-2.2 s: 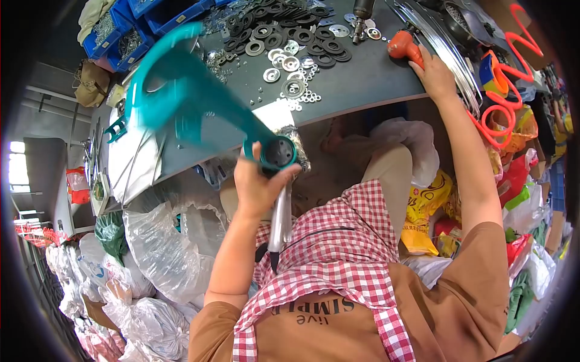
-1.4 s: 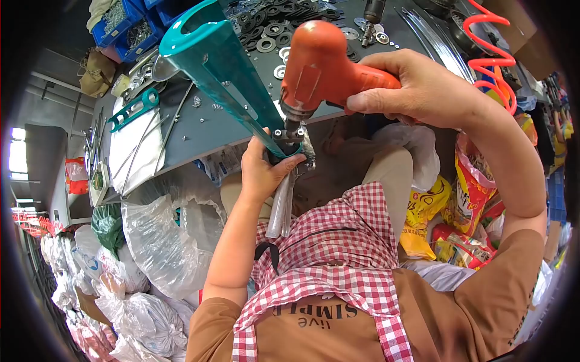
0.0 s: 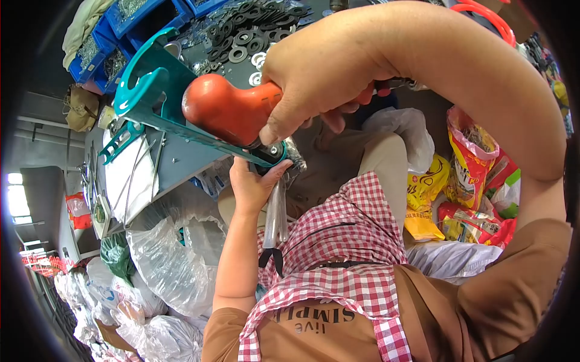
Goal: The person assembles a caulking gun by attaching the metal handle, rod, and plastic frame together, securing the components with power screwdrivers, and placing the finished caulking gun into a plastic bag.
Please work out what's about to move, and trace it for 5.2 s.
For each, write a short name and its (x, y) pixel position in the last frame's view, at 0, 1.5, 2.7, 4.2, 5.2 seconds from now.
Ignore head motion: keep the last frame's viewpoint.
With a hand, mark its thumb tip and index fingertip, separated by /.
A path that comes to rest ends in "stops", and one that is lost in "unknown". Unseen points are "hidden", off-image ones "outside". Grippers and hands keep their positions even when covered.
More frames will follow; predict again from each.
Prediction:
teal caulking gun with metal handle and rod: (204, 136) (215, 123) (124, 238) (148, 228) (174, 225)
orange pistol-grip power screwdriver: (237, 109) (391, 50) stops
left hand: (287, 161)/(259, 141) (251, 128)/(233, 91) (80, 255)/(81, 229) (71, 267)/(69, 243) (80, 292)/(53, 223)
right hand: (284, 140)/(313, 115) (301, 242)/(282, 239) (366, 167)/(361, 178) (349, 162)/(348, 168) (336, 172)/(336, 179)

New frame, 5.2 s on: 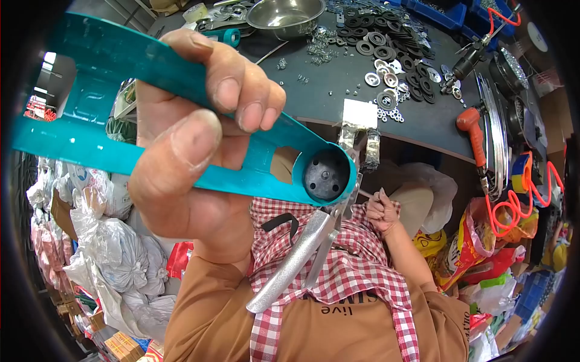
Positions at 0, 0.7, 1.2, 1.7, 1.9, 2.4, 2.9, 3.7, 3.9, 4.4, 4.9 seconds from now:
teal caulking gun with metal handle and rod: (249, 149) outside hidden outside outside (275, 105) (304, 124) (376, 97) (363, 98) (373, 99) (380, 100)
silver metal plunger disc: (387, 100) (387, 100) (387, 100) (387, 100) (387, 100) (387, 100) (387, 100) (387, 100) (388, 101) (407, 83) (428, 106)
black rubber ring washer: (387, 100) (387, 100) (387, 100) (387, 100) (387, 100) (387, 100) (387, 100) (387, 100) (387, 100) (407, 82) (428, 107)
right hand: (381, 191)/(379, 196) (353, 196)/(345, 201) (361, 194)/(354, 196) (363, 198)/(357, 199) (359, 202)/(353, 202) (351, 198)/(344, 187) (380, 209)/(379, 214) (403, 117)/(407, 107) (392, 108)/(400, 91) (414, 86)/(421, 85) (433, 108)/(442, 97)

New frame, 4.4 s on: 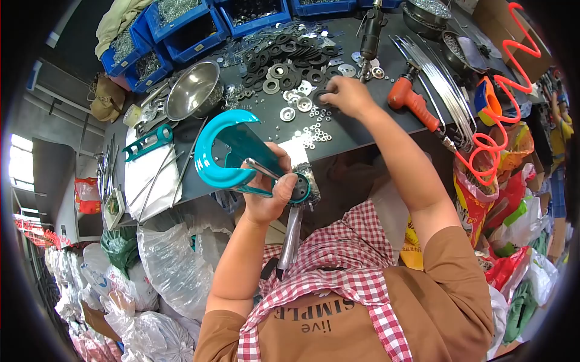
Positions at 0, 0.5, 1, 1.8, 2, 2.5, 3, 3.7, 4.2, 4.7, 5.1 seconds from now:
teal caulking gun with metal handle and rod: (254, 165) (258, 164) (258, 164) (247, 158) (247, 157) (244, 152) (256, 170) (264, 156) (263, 153) (259, 158) (257, 159)
black inline power screwdriver: (372, 36) (372, 36) (372, 36) (372, 36) (372, 36) (372, 36) (372, 36) outside (103, 62) (124, 78) (289, 70)
silver metal plunger disc: (321, 97) (351, 106) (352, 108) (260, 155) (250, 145) (247, 143) (247, 168) (264, 140) hidden hidden hidden
black rubber ring washer: (319, 97) (350, 108) (347, 109) hidden hidden hidden (347, 110) stops
left hand: (296, 177)/(281, 154) (297, 176)/(280, 150) (298, 177)/(281, 151) (295, 184)/(278, 145) (295, 180)/(280, 139) (296, 175)/(278, 138) (300, 182)/(279, 153) (296, 175)/(282, 151) (292, 171)/(284, 150) (289, 171)/(279, 147) unknown
right hand: (324, 99)/(331, 93) (353, 107)/(358, 90) (351, 116)/(350, 102) (302, 179)/(276, 168) (284, 167)/(269, 158) (284, 162)/(272, 154) (383, 22)/(398, 23) unknown

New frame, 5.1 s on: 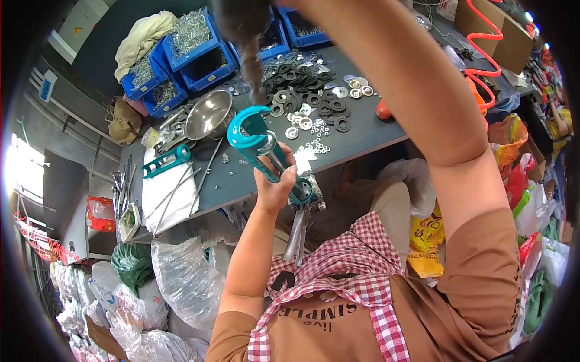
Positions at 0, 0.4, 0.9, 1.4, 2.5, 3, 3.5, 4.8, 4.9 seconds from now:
teal caulking gun with metal handle and rod: (267, 159) (266, 160) (262, 163) (266, 159) (254, 213) (215, 234) (238, 221) (280, 180) (279, 178)
black inline power screwdriver: (292, 86) (336, 96) (329, 97) (366, 76) (375, 75) (358, 60) stops
silver metal plunger disc: hidden (261, 152) (255, 157) (254, 151) (226, 218) (111, 247) hidden (279, 235) (276, 232)
pair of hooked metal rods: (172, 192) (172, 192) (172, 192) (172, 192) (172, 192) (172, 192) (172, 192) (146, 178) (132, 163)

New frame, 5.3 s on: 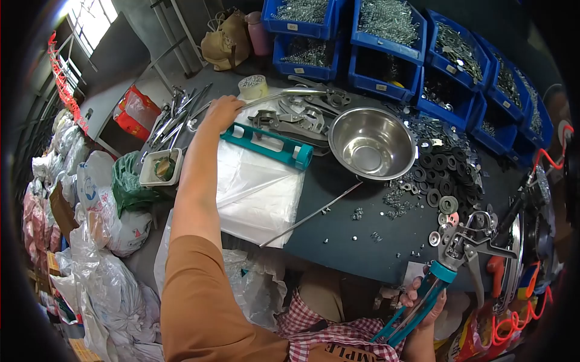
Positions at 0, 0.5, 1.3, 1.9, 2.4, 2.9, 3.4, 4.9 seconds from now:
teal caulking gun with metal handle and rod: (426, 297) (423, 299) (417, 307) (417, 307) (419, 308) (416, 309) (416, 310) (366, 352)
clear plastic bag: (258, 192) (258, 192) (258, 192) (258, 192) (258, 192) (248, 191) (248, 191) (271, 314)
left hand: (240, 111)/(242, 104) (176, 167)/(163, 156) (248, 233)/(248, 218) (239, 199)/(235, 180) (266, 232)/(269, 219) (245, 205)/(238, 204) (249, 175)/(245, 181) (367, 352)/(373, 346)
right hand: (446, 288)/(427, 266) (444, 288)/(429, 266) (446, 284)/(426, 267) (446, 285)/(425, 270) (444, 285)/(425, 269) (445, 284)/(427, 269) (444, 288)/(427, 275) (331, 331)/(343, 301)

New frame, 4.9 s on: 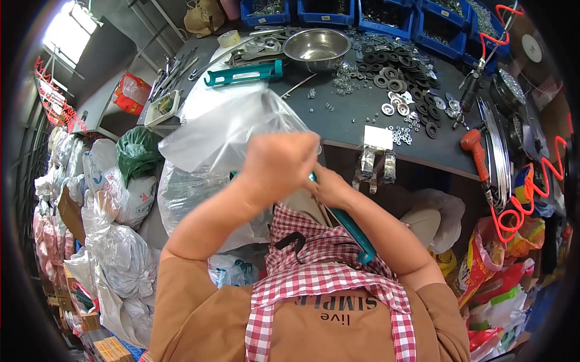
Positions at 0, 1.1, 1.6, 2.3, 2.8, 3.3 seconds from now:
teal caulking gun with metal handle and rod: (344, 220) (336, 198) (347, 192) (370, 185) (334, 181) (172, 266)
clear plastic bag: (231, 131) (345, 94) (379, 120) (400, 139) (349, 149) (150, 256)
left hand: (310, 149)/(313, 140) (326, 166)/(348, 148) (312, 107)/(321, 94) (339, 206)/(340, 203) (306, 192)/(308, 171) (166, 264)/(168, 253)
right hand: (298, 182)/(309, 162) (321, 148)/(317, 137) (351, 152)/(332, 154) (389, 199)/(364, 193) (342, 240)/(335, 236) (332, 214)/(328, 191)

